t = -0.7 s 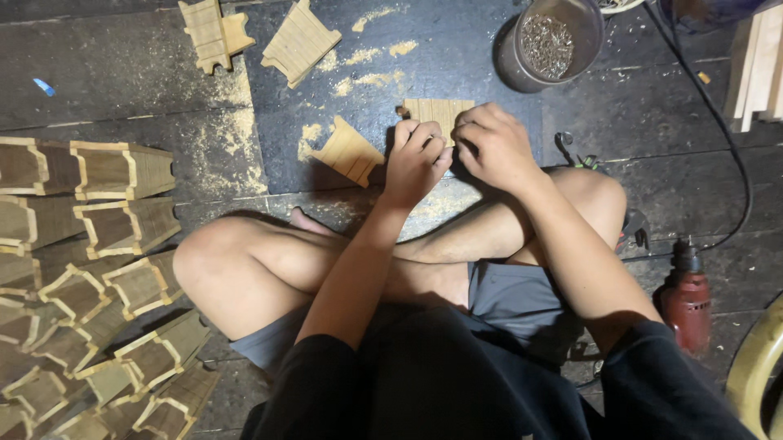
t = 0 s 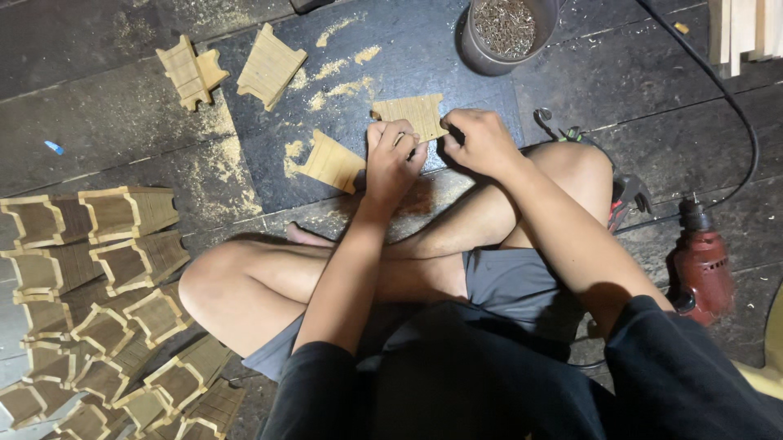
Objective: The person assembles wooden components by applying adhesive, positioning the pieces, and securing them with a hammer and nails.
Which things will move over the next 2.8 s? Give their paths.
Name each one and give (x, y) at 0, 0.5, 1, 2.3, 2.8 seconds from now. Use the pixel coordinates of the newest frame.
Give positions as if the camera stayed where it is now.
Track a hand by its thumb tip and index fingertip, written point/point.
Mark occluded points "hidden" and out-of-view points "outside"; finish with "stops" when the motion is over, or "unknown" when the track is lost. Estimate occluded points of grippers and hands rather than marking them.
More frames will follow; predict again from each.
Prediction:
claw hammer with red and black handle: (628, 197) (628, 197) (624, 200) (473, 133) (457, 135)
right hand: (445, 135)/(447, 128) (451, 135)/(452, 128) (601, 222)/(625, 213) (468, 163)/(470, 146) (462, 167)/(460, 158)

